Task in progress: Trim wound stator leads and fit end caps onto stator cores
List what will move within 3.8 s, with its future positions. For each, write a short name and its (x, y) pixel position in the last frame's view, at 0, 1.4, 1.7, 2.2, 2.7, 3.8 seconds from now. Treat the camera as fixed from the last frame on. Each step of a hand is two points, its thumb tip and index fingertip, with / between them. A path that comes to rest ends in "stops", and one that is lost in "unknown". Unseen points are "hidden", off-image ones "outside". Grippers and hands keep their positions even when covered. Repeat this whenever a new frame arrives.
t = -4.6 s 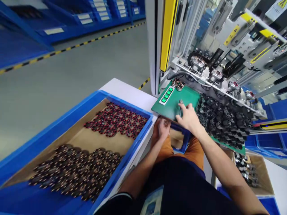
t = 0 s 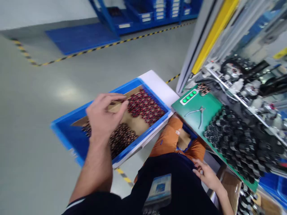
red wire-wound stator: (233, 70) (233, 70) (233, 70) (233, 70) (233, 70) (225, 73)
left hand: (128, 100)/(126, 98) (143, 125)/(140, 120) (146, 128)/(145, 123) (147, 127)/(146, 123) (160, 111)/(162, 110) (232, 77)/(228, 74)
right hand: (193, 169)/(193, 161) (198, 171)/(197, 164) (198, 168)/(198, 161) (195, 163)/(195, 158) (247, 188)/(236, 167) (240, 96)/(241, 95)

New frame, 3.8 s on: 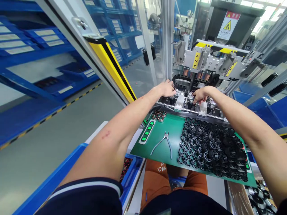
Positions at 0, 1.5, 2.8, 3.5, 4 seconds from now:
red wire-wound stator: (171, 91) (157, 126) stops
red wire-wound stator: (193, 96) (163, 127) stops
red wire-wound stator: (215, 102) (215, 102) (193, 107) (153, 135) (155, 133)
red wire-wound stator: (236, 106) (236, 106) (244, 120) (163, 135) (162, 134)
left hand: (177, 93)/(174, 91) (165, 143)/(166, 139) (196, 116)/(188, 116) (160, 146)/(156, 144) (145, 154)/(146, 150)
right hand: (192, 104)/(194, 101) (229, 105)/(227, 100) (239, 127)/(237, 128) (161, 147)/(163, 139) (183, 194)/(180, 189)

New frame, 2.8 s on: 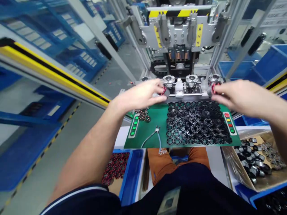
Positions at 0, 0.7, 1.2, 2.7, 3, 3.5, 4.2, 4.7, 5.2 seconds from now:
red wire-wound stator: (162, 90) (140, 128) (140, 126) stops
red wire-wound stator: (216, 88) (149, 125) stops
steel stator core with black caps: hidden hidden hidden (158, 146) (155, 141) (160, 144) (157, 143) (133, 108) (142, 76)
steel stator core with black caps: hidden hidden hidden (211, 162) (248, 143) (239, 140) (242, 142) (235, 100) (169, 76)
left hand: (167, 99)/(161, 101) (149, 136)/(146, 135) (137, 146)/(139, 143) (162, 150)/(155, 139) (160, 145)/(154, 132) (163, 145)/(157, 136) (163, 143)/(156, 134) (139, 115)/(131, 99) (145, 80)/(138, 73)
right hand: (209, 97)/(211, 99) (148, 137)/(148, 129) (177, 168)/(173, 164) (207, 172)/(208, 151) (238, 145)/(248, 135) (232, 138)/(238, 135) (233, 139)/(238, 134) (229, 108)/(236, 97) (169, 79)/(168, 72)

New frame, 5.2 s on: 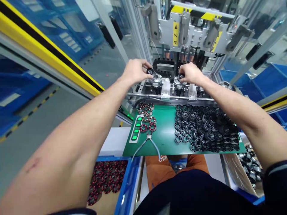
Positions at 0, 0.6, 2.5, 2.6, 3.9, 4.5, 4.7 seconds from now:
steel stator core with black caps: (151, 73) (154, 73) (155, 77) stops
steel stator core with black caps: hidden hidden hidden hidden (177, 144) (190, 160) (182, 153)
steel stator core with black caps: hidden hidden hidden hidden (186, 136) (227, 167) (257, 156)
left hand: (153, 78)/(147, 69) (156, 79)/(153, 70) (129, 180)/(131, 176) (130, 171)/(131, 167) (179, 144)/(179, 143) (196, 169)/(185, 149) (185, 156)/(180, 144)
right hand: (181, 80)/(179, 73) (182, 82)/(179, 75) (162, 69)/(165, 65) (163, 68)/(166, 65) (185, 136)/(185, 138) (229, 181)/(222, 154) (250, 162)/(260, 147)

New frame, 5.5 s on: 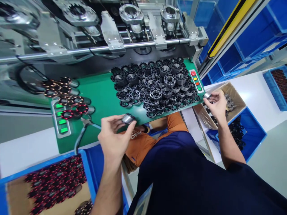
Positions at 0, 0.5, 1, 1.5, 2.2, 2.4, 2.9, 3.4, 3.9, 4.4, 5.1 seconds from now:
steel stator core with black caps: (128, 119) (134, 119) (114, 104) (127, 1) (127, 9) (128, 11) (133, 13) stops
steel stator core with black caps: (209, 97) (211, 98) (216, 80) (172, 5) (169, 9) (169, 10) (170, 20) stops
left hand: (134, 121)/(123, 115) (137, 120)/(128, 114) (123, 107)/(112, 97) outside (135, 18)/(125, 4) (136, 16)/(123, 4) (123, 33)/outside (25, 28)/(5, 4) (49, 15)/(30, 1) (89, 61)/(80, 38) (150, 140)/(149, 136)
right hand: (203, 98)/(209, 93) (204, 99)/(210, 92) (208, 83)/(215, 75) (166, 11)/(170, 4) (167, 15)/(166, 5) (168, 18)/(169, 4) (173, 34)/(163, 10) (177, 33)/(169, 12) (164, 26)/(158, 7) (158, 14)/outside (196, 94)/(199, 89)

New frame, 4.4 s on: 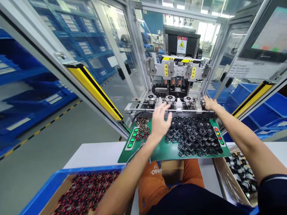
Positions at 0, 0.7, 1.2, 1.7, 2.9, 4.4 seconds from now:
handful of black plastic end caps: hidden hidden hidden hidden outside (271, 192)
left hand: (170, 117)/(171, 109) (167, 187)/(166, 183) (179, 193)/(177, 187) unknown
right hand: (199, 100)/(201, 95) (219, 147)/(221, 143) (262, 179)/(266, 175) (264, 213)/(270, 213) (258, 214)/(260, 211) (259, 189)/(265, 187)

